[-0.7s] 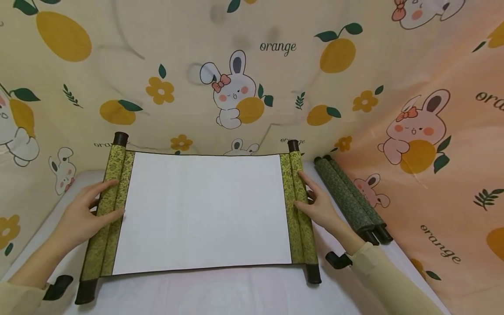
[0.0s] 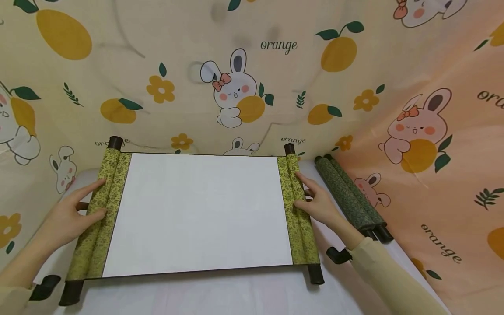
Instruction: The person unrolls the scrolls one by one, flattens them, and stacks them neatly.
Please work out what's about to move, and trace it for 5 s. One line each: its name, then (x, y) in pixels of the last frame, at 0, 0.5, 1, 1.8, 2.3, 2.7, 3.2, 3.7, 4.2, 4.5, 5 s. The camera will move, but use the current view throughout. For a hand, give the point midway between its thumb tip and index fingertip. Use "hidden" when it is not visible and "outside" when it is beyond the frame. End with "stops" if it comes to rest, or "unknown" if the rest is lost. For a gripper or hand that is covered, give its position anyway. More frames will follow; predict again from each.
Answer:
yellow-green patterned scroll: (200, 212) (193, 207) (193, 202) (193, 206) stops
left hand: (111, 194) (111, 191) (118, 190) (126, 196) (124, 198) (121, 206) (138, 205) (191, 186) (260, 182) (294, 185) (336, 204)
right hand: (299, 186) (284, 180) (279, 176) (276, 181) (275, 184) (276, 190) (281, 197) (302, 185) (342, 182) (357, 186) (361, 192)

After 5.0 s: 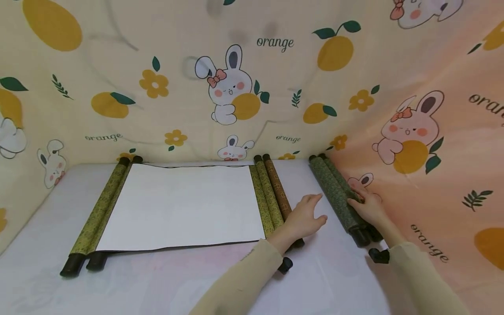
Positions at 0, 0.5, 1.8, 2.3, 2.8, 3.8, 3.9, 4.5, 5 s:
dark green patterned scroll: (342, 197) (340, 197) (331, 193) (328, 176) (302, 168) (220, 181) stops
left hand: (329, 203) (337, 208) (339, 202) (329, 190) (299, 186) (215, 184) (212, 185) (212, 186) (211, 182)
right hand: (354, 191) (349, 193) (347, 191) (343, 183) (318, 184) (235, 198) (233, 199) (231, 198) (235, 195)

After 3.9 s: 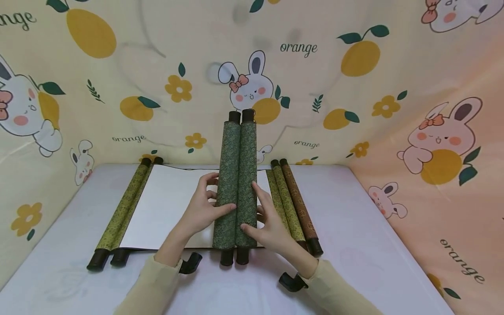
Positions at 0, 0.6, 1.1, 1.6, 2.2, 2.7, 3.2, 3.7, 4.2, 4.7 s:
dark green patterned scroll: (237, 186) (236, 189) (236, 187) (240, 190) (241, 196) (241, 190) (239, 186) stops
left hand: (231, 189) (231, 189) (231, 185) (229, 187) (238, 190) (233, 190) (224, 183) (220, 183) (219, 186) (211, 187)
right hand: (252, 203) (250, 202) (254, 199) (261, 199) (255, 198) (262, 196) (267, 190) (270, 189) (270, 190) (276, 193)

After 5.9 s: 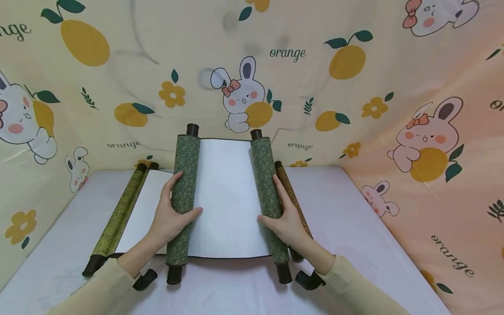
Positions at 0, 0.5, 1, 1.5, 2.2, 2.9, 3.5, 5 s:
dark green patterned scroll: (227, 198) (225, 194) (223, 193) (221, 198) (221, 196) (220, 198) (217, 201) (213, 204)
left hand: (195, 189) (183, 188) (175, 186) (178, 188) (166, 189) (151, 187) (150, 186) (129, 189)
right hand: (271, 195) (280, 192) (288, 190) (278, 196) (289, 192) (299, 194) (296, 194) (313, 193)

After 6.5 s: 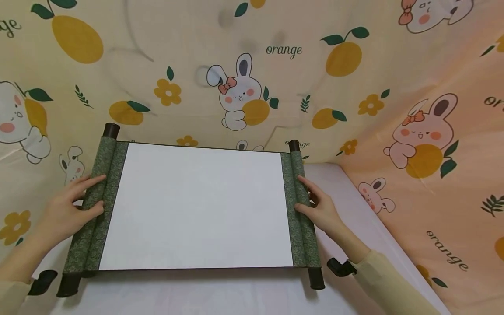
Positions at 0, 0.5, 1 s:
dark green patterned scroll: (200, 207) (191, 203) (186, 203)
right hand: (301, 190) (284, 185) (273, 182)

